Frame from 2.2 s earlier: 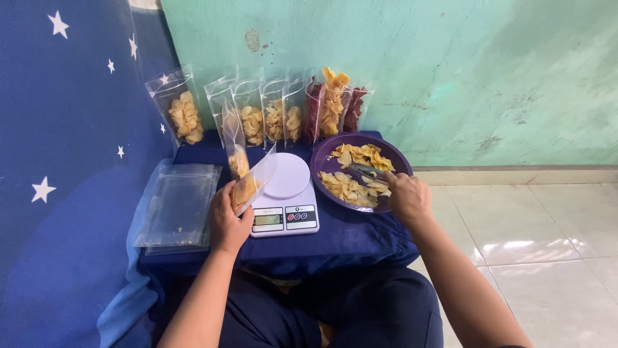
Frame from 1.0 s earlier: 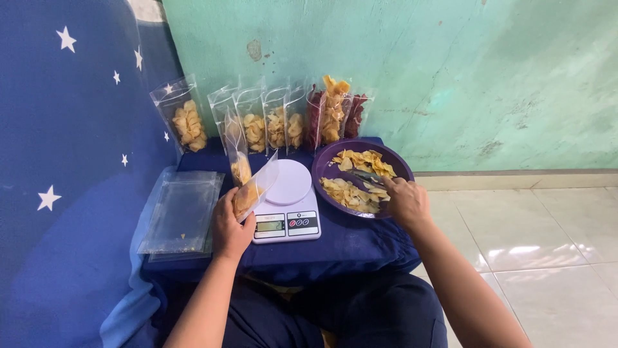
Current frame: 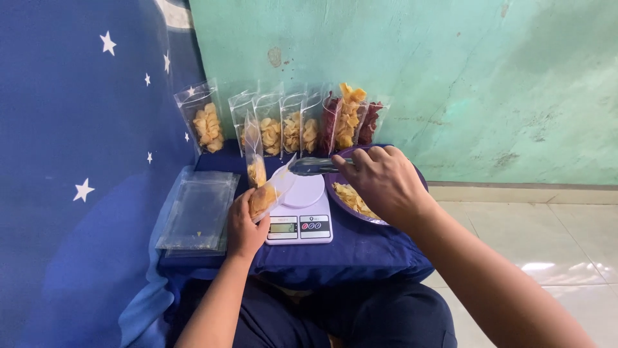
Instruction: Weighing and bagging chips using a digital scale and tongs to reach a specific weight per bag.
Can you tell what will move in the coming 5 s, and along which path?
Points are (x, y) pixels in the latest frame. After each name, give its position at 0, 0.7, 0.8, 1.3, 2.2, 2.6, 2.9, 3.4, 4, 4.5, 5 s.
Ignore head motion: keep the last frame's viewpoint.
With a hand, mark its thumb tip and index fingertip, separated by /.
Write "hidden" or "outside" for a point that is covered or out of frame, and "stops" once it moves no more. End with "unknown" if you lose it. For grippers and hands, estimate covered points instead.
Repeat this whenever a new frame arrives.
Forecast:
clear zip pouch of yellow chips: (269, 192) (276, 170) (286, 161) (298, 158) stops
metal tongs: (326, 166) (394, 198) (400, 202) (403, 204) (403, 209) (399, 207) (411, 177) (418, 195) stops
left hand: (267, 213)/(254, 191) (297, 201)/(282, 185) (302, 185)/(288, 170) (300, 188)/(276, 165) (268, 199)/(267, 197) (269, 200)/(266, 199) (268, 198)/(266, 200) (265, 198)/(265, 201) stops
right hand: (356, 167)/(337, 157) (402, 218)/(407, 198) (404, 221)/(410, 205) (402, 225)/(415, 207) (395, 225)/(415, 209) (395, 222)/(411, 207) (416, 202)/(426, 183) (437, 206)/(429, 189) (432, 213)/(427, 192) (430, 196)/(425, 191) (429, 203)/(425, 196)

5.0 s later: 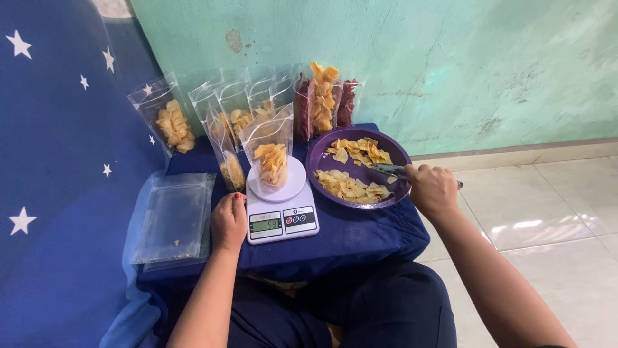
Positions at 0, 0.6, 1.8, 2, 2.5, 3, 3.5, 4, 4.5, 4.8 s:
metal tongs: (401, 173) (329, 115) (405, 175) (410, 177) (400, 180) (390, 164) (376, 158) (384, 155) (383, 168) (379, 167)
right hand: (413, 178)/(409, 172) (357, 120)/(342, 101) (403, 187)/(415, 172) (401, 191)/(420, 177) (392, 192)/(410, 179) (405, 177)/(400, 159) (385, 160)/(386, 158) (397, 171)/(395, 156) (398, 182)/(396, 163) (393, 171)/(390, 164)

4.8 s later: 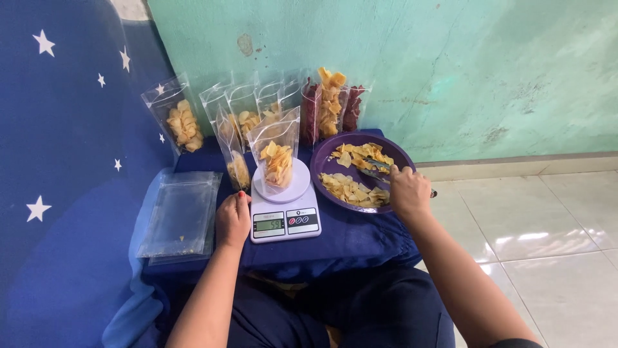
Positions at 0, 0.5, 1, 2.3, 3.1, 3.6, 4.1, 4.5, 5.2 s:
clear zip pouch of yellow chips: (276, 153) (276, 153) (275, 151) (286, 165) (293, 162) stops
metal tongs: (383, 172) (386, 172) (396, 165) (383, 167) (394, 149) (392, 161) (407, 167) stops
left hand: (240, 192)/(251, 204) (261, 197)/(246, 189) (293, 181)/(256, 152) (272, 182)/(269, 158) (272, 180)/(272, 155) (274, 183)/(274, 159) stops
right hand: (398, 177)/(395, 170) (400, 181)/(398, 173) (408, 182)/(408, 165) (396, 170)/(397, 170) (418, 164)/(407, 145) (409, 173)/(401, 158) (427, 175)/(423, 164) (424, 182)/(423, 176) (425, 179)/(423, 172)

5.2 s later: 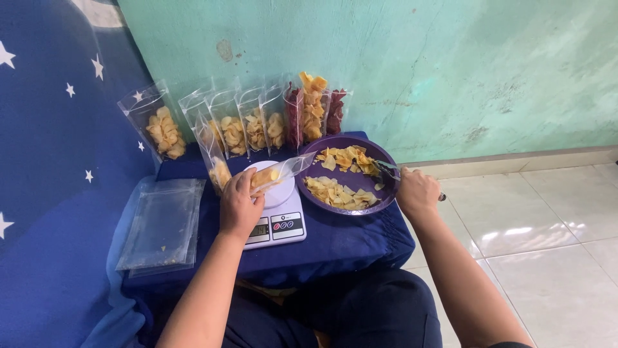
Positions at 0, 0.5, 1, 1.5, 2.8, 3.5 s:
clear zip pouch of yellow chips: (275, 174) (275, 174) (276, 173) (274, 171) (258, 160) (258, 160)
metal tongs: (392, 171) (388, 159) (358, 171) (338, 160) (364, 196) (360, 194)
small yellow chip: hidden (357, 142) (315, 160) hidden hidden hidden
left hand: (258, 194)/(255, 169) (257, 192)/(255, 167) (255, 193)/(256, 167) (257, 191)/(255, 167) (210, 205)/(221, 197) (245, 196)/(231, 182)
right hand: (408, 181)/(406, 175) (405, 176)/(403, 160) (388, 181)/(379, 164) (362, 169)/(347, 149) (362, 213)/(374, 190) (360, 213)/(373, 191)

